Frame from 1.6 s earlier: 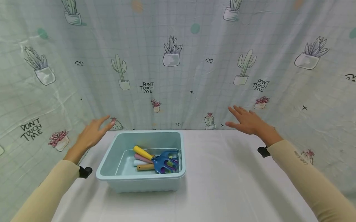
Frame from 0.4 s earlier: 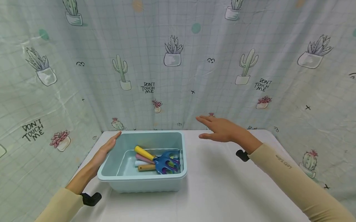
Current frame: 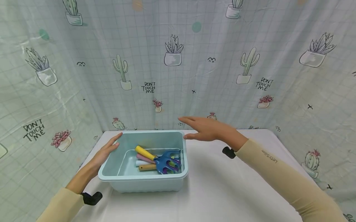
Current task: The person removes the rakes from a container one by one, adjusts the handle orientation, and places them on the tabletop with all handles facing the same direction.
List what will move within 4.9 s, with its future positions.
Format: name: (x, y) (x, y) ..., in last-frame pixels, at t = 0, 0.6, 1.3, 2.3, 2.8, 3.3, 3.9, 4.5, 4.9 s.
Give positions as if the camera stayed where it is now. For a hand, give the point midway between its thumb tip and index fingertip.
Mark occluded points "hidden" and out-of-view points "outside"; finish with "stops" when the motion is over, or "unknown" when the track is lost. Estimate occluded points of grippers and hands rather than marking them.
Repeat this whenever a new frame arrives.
blue rake with yellow handle: (157, 160) (157, 160) (157, 160) (157, 160) (157, 159) (156, 158) (154, 154) (152, 147) (152, 139)
right hand: (179, 129) (152, 129) (142, 137) (140, 149) (138, 152) (139, 153) (136, 148) (133, 141) (132, 133)

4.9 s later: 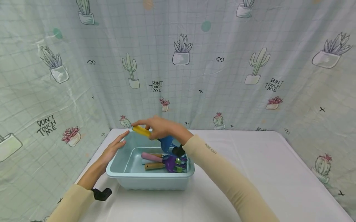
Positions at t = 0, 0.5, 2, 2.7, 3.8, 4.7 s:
blue rake with yellow handle: (159, 138) (166, 129) (220, 126) (224, 137) (222, 151) (221, 151)
right hand: (139, 132) (146, 123) (203, 121) (209, 137) (209, 151) (207, 151)

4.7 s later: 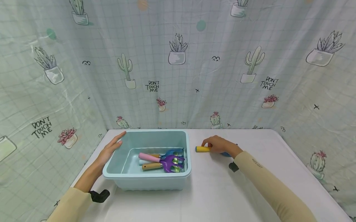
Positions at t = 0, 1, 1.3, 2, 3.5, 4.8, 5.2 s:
right hand: (204, 150) (198, 134) (188, 129) (154, 133) (140, 150) (143, 154) (144, 156)

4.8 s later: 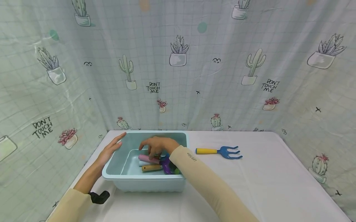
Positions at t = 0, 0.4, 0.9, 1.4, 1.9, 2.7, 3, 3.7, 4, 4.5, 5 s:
purple rake with pink handle: (161, 162) (161, 162) (161, 162) (161, 162) (160, 160) (159, 157) (159, 156) (156, 154) (155, 151) (154, 147) (155, 140)
right hand: (143, 156) (144, 157) (144, 158) (146, 160) (144, 157) (140, 154) (139, 153) (138, 149) (136, 146) (135, 141) (134, 133)

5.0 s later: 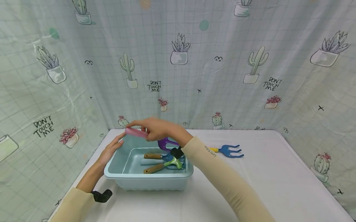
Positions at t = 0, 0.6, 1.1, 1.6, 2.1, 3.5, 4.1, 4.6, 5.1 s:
purple rake with pink handle: (157, 139) (178, 129) (199, 132) (216, 140) (228, 155) (227, 170) stops
right hand: (135, 133) (155, 122) (178, 125) (195, 133) (209, 149) (212, 169) (214, 152) (198, 142) (170, 138)

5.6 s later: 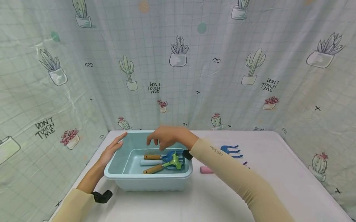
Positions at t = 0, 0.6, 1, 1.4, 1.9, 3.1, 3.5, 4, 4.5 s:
green rake with wooden handle: (163, 166) (163, 166) (163, 166) (163, 166) (163, 166) (163, 166) (163, 165) (160, 162) (157, 158)
right hand: (152, 149) (150, 160) (154, 162) (153, 165) (154, 165) (156, 167) (158, 168) (154, 164) (149, 159)

